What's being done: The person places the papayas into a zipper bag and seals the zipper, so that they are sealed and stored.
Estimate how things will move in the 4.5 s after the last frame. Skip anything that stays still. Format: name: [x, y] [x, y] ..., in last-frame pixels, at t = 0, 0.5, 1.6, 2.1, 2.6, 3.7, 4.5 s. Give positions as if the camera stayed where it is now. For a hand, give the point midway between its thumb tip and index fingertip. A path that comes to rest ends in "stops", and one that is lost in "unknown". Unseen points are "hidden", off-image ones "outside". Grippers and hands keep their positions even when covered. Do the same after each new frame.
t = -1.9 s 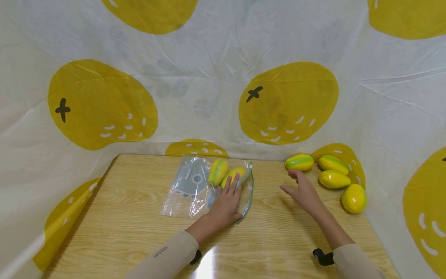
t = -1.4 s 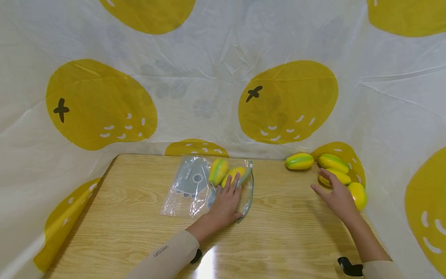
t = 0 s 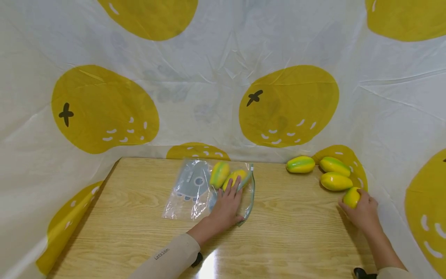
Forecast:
yellow-green papaya: [353, 199] [353, 201] [320, 186] [294, 188] [274, 189] [256, 190] [248, 186]
right hand: [358, 196] [359, 200] [323, 187] [299, 189] [280, 191] [264, 191] [258, 186]

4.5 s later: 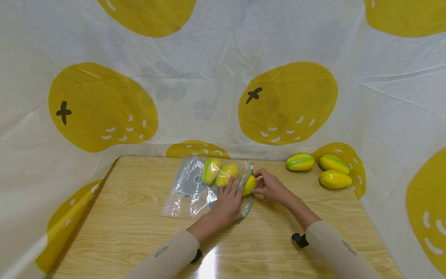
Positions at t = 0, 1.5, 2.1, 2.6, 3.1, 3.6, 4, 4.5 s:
yellow-green papaya: [247, 184] [234, 172] stops
yellow-green papaya: [335, 179] [335, 179] [335, 179] [335, 179] [332, 178] [330, 180] [329, 183] [327, 184]
right hand: [258, 184] [264, 177] [298, 175] [328, 172] [337, 176] [337, 182] [335, 185] [330, 185]

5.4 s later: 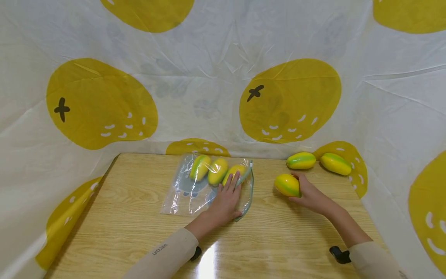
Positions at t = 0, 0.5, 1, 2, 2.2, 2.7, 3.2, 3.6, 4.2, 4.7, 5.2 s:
yellow-green papaya: [287, 185] [262, 190] [252, 189] [244, 190] [243, 189] [240, 188] [236, 190] stops
right hand: [296, 186] [270, 191] [259, 192] [254, 191] [251, 192] [245, 193] [253, 189] [280, 175] [304, 160] stops

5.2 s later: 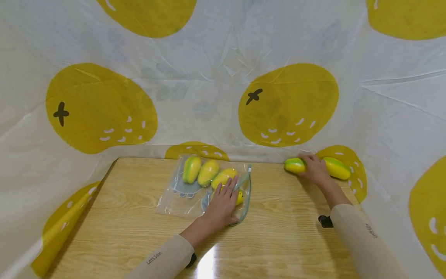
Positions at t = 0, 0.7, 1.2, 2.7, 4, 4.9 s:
yellow-green papaya: [296, 165] [295, 165] [292, 170] [268, 193] [255, 196] [243, 198]
right hand: [305, 165] [302, 165] [299, 171] [274, 192] [264, 193] [254, 197]

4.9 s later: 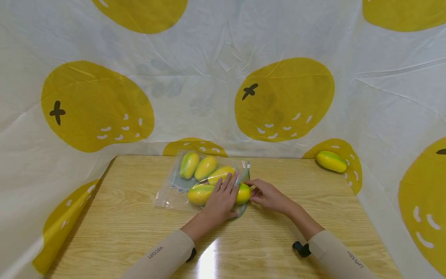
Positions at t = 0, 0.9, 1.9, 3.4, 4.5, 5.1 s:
yellow-green papaya: [331, 161] [331, 161] [331, 161] [325, 158] [324, 168] [316, 172]
right hand: [252, 192] [250, 184] [284, 176] [331, 158] [333, 169] [324, 173]

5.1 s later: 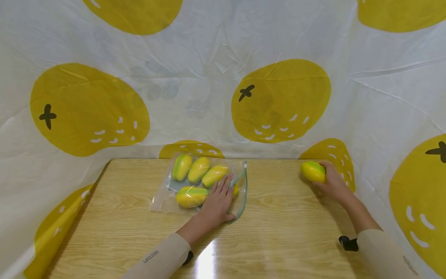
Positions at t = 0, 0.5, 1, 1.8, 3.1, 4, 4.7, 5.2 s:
yellow-green papaya: [314, 172] [293, 175] [270, 181] [251, 186] [242, 195] [236, 193] hidden hidden
right hand: [322, 173] [302, 176] [281, 181] [260, 186] [251, 193] [245, 191] [248, 185] [253, 173]

